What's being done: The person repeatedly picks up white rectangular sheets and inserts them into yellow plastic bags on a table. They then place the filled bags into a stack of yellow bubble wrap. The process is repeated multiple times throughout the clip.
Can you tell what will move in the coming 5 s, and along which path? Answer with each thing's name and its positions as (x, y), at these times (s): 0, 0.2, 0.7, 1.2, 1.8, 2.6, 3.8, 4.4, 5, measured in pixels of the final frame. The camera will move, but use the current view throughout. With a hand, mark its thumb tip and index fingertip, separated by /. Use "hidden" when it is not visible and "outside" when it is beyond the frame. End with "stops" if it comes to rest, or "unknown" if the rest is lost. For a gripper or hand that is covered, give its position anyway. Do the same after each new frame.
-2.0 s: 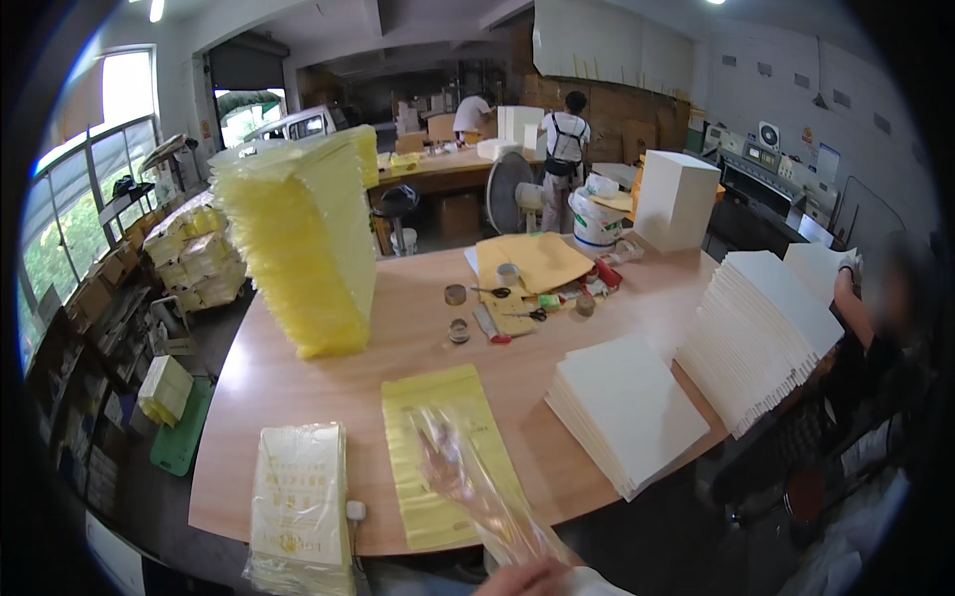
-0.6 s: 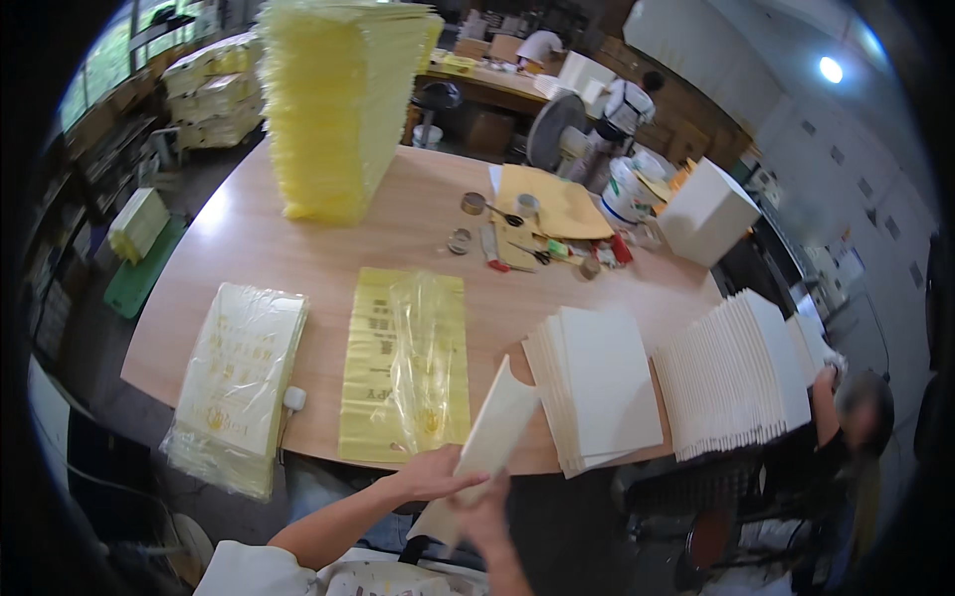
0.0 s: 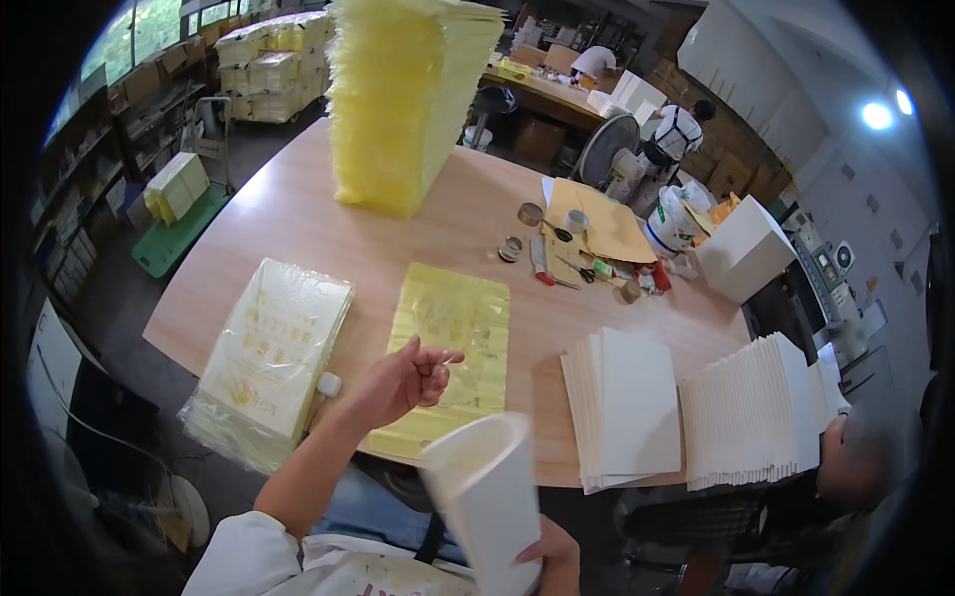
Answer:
translucent yellow printed plastic bag: (448, 331) (446, 345) (441, 407) (438, 450) (410, 445) (271, 348) stops
white rectangular sheet: (489, 499) (449, 471) (434, 457) (442, 461) (391, 443) (263, 336) hidden hidden hidden
translucent yellow printed plastic bag: (470, 380) (470, 380) (470, 380) (470, 380) (470, 380) (470, 380) (479, 372) (440, 391) (491, 394)
left hand: (418, 334)/(458, 362) (402, 359)/(412, 402) (440, 513)/(434, 508) (375, 485)/(390, 454) (337, 508)/(354, 503) (304, 431)/(292, 405) (440, 437)/(438, 432) (496, 473)/(501, 465) (492, 503)/(493, 500)
right hand: (516, 552)/(494, 518) (464, 500)/(436, 477) (491, 533)/(481, 529) (486, 514)/(486, 502) (450, 491)/(435, 487) (309, 406)/(315, 404) (448, 425)/(443, 432) (456, 446)/(454, 431) (455, 447)/(455, 433)

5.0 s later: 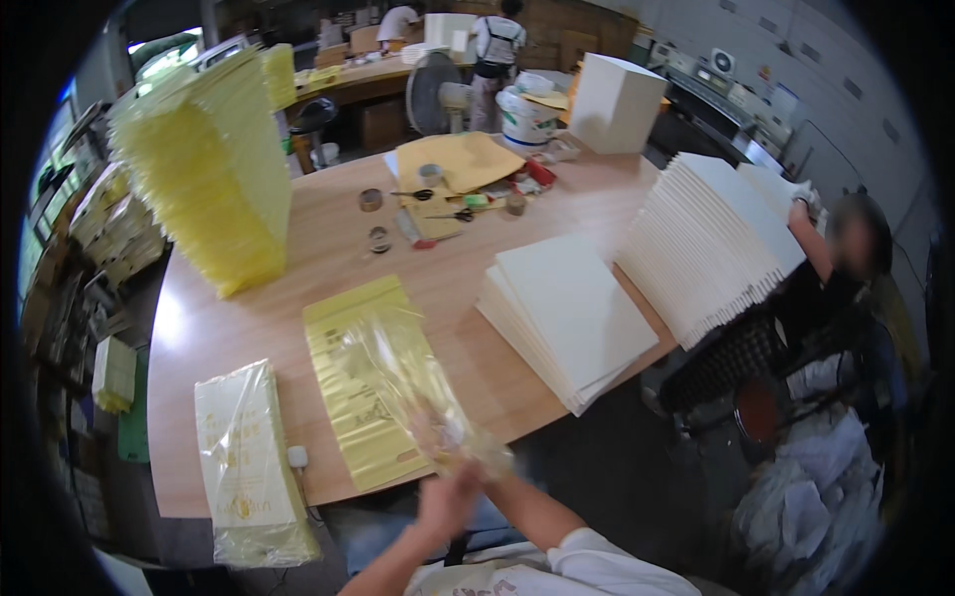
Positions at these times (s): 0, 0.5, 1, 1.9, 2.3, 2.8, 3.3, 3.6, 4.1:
translucent yellow printed plastic bag: (410, 387) (416, 357) (404, 371) (405, 401) (375, 367) (420, 447) (419, 485) (277, 475) (244, 466)
white rectangular sheet: (575, 310) (572, 300) (543, 387) (494, 428) (443, 459) (427, 457) (434, 480) (291, 455) hidden
left hand: (477, 482)/(478, 478) (489, 440)/(484, 440) (501, 416)/(509, 417) (362, 416)/(379, 412) (379, 455)/(396, 459) (482, 544)/(489, 523) (430, 592)/(417, 554) (246, 581)/(243, 581) (386, 454)/(376, 442)
right hand: (428, 446)/(423, 433) (578, 384)/(583, 372) (574, 451)/(576, 441) (519, 476)/(509, 459) (462, 490)/(451, 482) (514, 504)/(508, 484) (544, 531)/(539, 517) (346, 470)/(341, 463) (395, 513)/(393, 508)

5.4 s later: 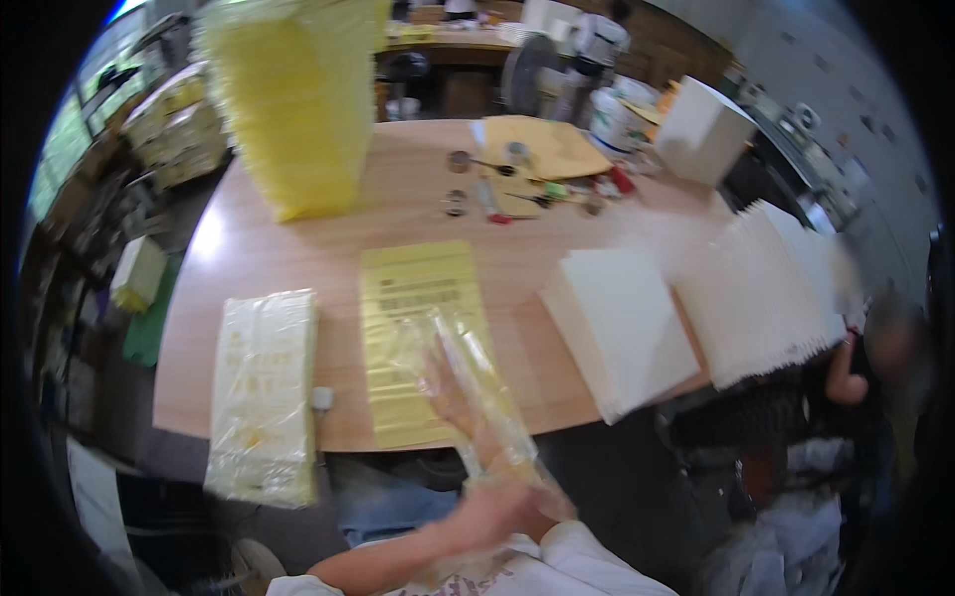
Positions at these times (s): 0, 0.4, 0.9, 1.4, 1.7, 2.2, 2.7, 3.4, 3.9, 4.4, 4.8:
translucent yellow printed plastic bag: (466, 395) (461, 373) (470, 346) (470, 346) (470, 346) (457, 317) (432, 390) (441, 429) (373, 412) (259, 398) (263, 396)
white rectangular sheet: (633, 323) (633, 323) (604, 337) (489, 390) (497, 413) (469, 430) (447, 433) (440, 446) (374, 402) (258, 386) hidden
left hand: (520, 505)/(528, 496) (446, 353)/(448, 352) (546, 381)/(557, 389) (487, 420)/(465, 403) (478, 421)/(484, 417) (449, 402)/(455, 407) (480, 498)/(482, 499) (405, 535)/(384, 495) (278, 509)/(282, 501) (315, 459)/(291, 438) (438, 429)/(433, 414)
right hand: (424, 389)/(428, 357) (590, 423)/(606, 406) (604, 423)/(608, 412) (461, 474)/(499, 429) (502, 467)/(510, 435) (488, 451)/(463, 445) (470, 484)/(452, 483) (521, 520)/(510, 510) (420, 439)/(410, 437) (332, 439)/(336, 437) (490, 487)/(486, 488)

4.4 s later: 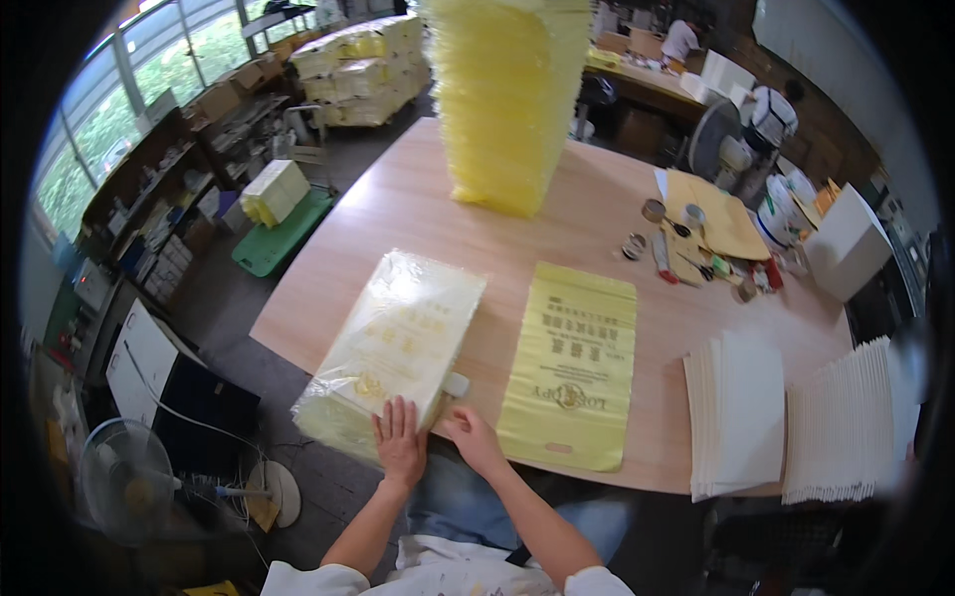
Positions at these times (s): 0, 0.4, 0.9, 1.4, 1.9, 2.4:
translucent yellow printed plastic bag: (571, 365) (571, 365) (574, 366) (593, 445) (584, 361) (599, 385)
left hand: (424, 431)/(411, 403) (555, 452)/(557, 436) (551, 388)/(553, 389) (631, 563)/(666, 549) (577, 409)/(583, 403) (648, 478)/(651, 472)
right hand: (453, 421)/(455, 420) (568, 520)/(563, 520) (567, 420)/(568, 428) (574, 449)/(588, 422) (600, 508)/(599, 496) (732, 473)/(733, 472)

